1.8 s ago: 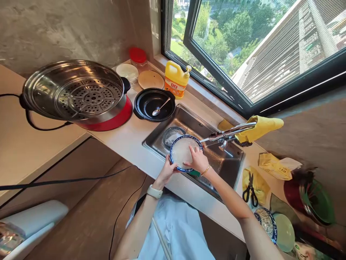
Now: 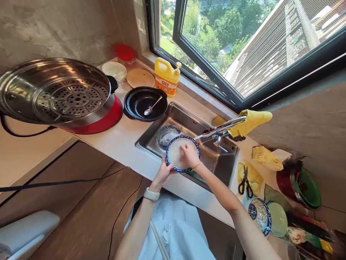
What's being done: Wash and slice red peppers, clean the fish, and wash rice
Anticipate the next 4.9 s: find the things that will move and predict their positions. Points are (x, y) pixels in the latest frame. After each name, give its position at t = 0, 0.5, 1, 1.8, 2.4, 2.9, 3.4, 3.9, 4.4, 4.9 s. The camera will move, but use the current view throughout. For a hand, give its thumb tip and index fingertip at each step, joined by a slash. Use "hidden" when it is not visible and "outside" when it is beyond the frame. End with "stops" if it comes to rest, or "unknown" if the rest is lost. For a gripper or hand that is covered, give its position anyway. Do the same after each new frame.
right hand: (182, 158)/(179, 151) (183, 161)/(180, 154) (176, 157)/(183, 148) (183, 162)/(181, 153) (183, 158)/(180, 151) (203, 146)/(198, 144) (195, 148)/(190, 145) (195, 151)/(191, 148) (193, 151)/(189, 147) (192, 151)/(188, 146)

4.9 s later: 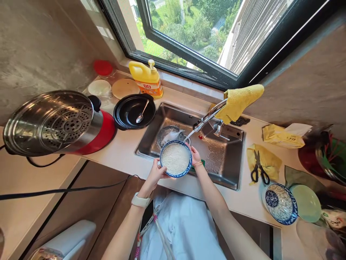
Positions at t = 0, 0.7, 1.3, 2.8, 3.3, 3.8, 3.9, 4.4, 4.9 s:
blue-rimmed bowl of rice: (176, 159) (173, 158) (173, 158) (184, 140) (179, 136) (187, 134) (189, 135) (193, 144) (191, 147)
left hand: (168, 168)/(163, 161) (166, 167)/(161, 161) (165, 166)/(160, 159) (180, 152)/(178, 144) (175, 148)/(174, 141) (182, 146)/(180, 138) (184, 147)/(182, 138) (187, 154)/(185, 142) (183, 157)/(183, 145)
right hand: (191, 147)/(186, 143) (191, 147)/(186, 143) (189, 148)/(184, 144) (195, 132)/(192, 132) (190, 125)/(186, 125) (198, 127)/(193, 127) (200, 128)/(194, 129) (205, 138)/(200, 137) (203, 142)/(198, 141)

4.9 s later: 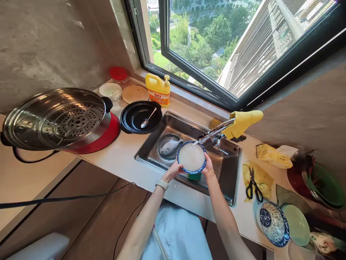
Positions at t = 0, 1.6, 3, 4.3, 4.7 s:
blue-rimmed bowl of rice: (192, 157) (186, 168) (184, 169) stops
left hand: (185, 167)/(184, 154) (174, 161)/(176, 159) stops

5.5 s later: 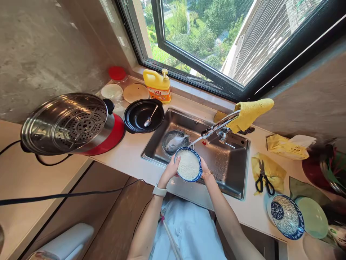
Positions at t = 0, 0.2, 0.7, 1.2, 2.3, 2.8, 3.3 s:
blue-rimmed bowl of rice: (189, 165) (188, 165) (189, 162) (189, 149) (190, 144) (185, 149) (180, 153)
right hand: (199, 154)/(192, 155) (199, 155)/(192, 156) (200, 152)/(194, 154) (199, 139)/(196, 139) (186, 146)/(185, 136) (180, 159)/(177, 149) (175, 161)/(170, 149)

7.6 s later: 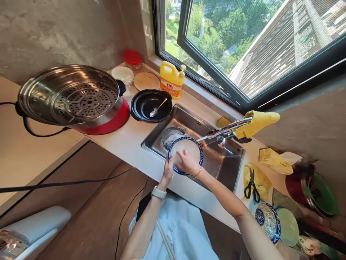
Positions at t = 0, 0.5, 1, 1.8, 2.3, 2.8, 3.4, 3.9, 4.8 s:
right hand: (177, 164)/(177, 151) (183, 160)/(180, 153) (183, 158)/(181, 153) (176, 160)/(179, 148) (183, 163)/(186, 150) (185, 158)/(180, 154) (180, 164)/(178, 150) (182, 159)/(182, 146) (207, 143)/(202, 142)

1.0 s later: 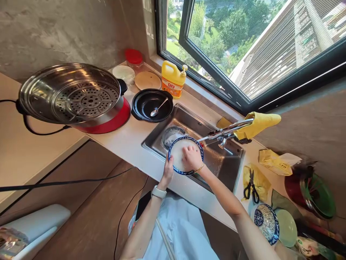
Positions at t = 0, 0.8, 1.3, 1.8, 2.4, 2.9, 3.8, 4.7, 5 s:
right hand: (183, 158)/(182, 153) (177, 159)/(180, 148) (184, 163)/(187, 150) (186, 158)/(180, 154) (181, 164)/(179, 150) (183, 159)/(183, 146) (208, 144)/(203, 142) (203, 149)/(191, 146) (202, 150)/(190, 147)

